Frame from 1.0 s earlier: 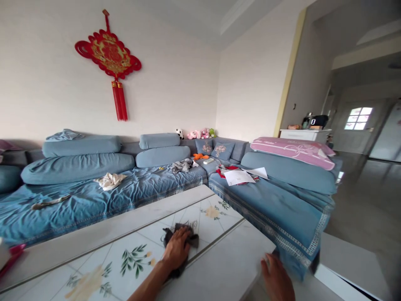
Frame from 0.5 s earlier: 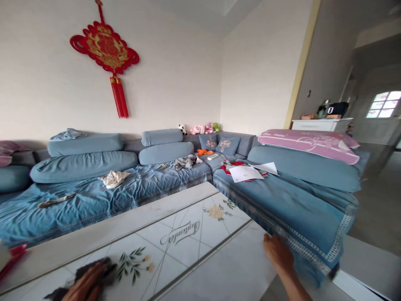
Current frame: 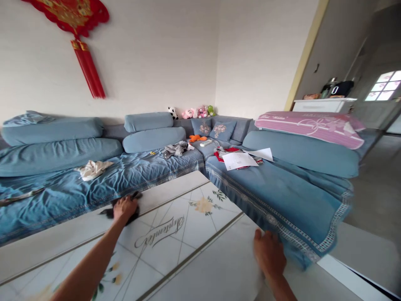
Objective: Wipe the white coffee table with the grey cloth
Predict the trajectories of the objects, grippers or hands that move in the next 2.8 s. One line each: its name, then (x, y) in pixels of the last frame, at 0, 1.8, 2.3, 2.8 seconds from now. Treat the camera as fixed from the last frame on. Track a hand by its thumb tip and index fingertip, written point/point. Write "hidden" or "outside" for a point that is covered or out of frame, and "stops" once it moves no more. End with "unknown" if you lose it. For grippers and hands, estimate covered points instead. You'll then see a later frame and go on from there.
dark grey cloth: (123, 208) (154, 224) (136, 279) (80, 271)
left hand: (134, 199)/(130, 200) (161, 220)/(162, 209) (139, 298)/(155, 268) (95, 261)/(103, 244)

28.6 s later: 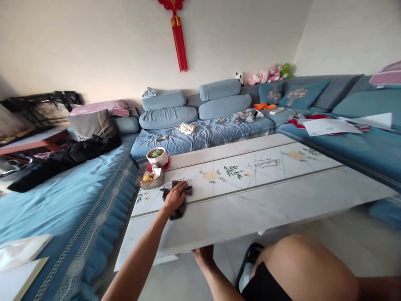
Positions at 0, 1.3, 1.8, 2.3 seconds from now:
dark grey cloth: (177, 197) (212, 198) (187, 195) (169, 204)
left hand: (184, 193)/(189, 184) (220, 198)/(225, 188) (194, 190)/(196, 181) (177, 198)/(179, 188)
right hand: (195, 246)/(194, 241) (242, 276)/(245, 277) (300, 253)/(317, 269) (221, 278)/(230, 275)

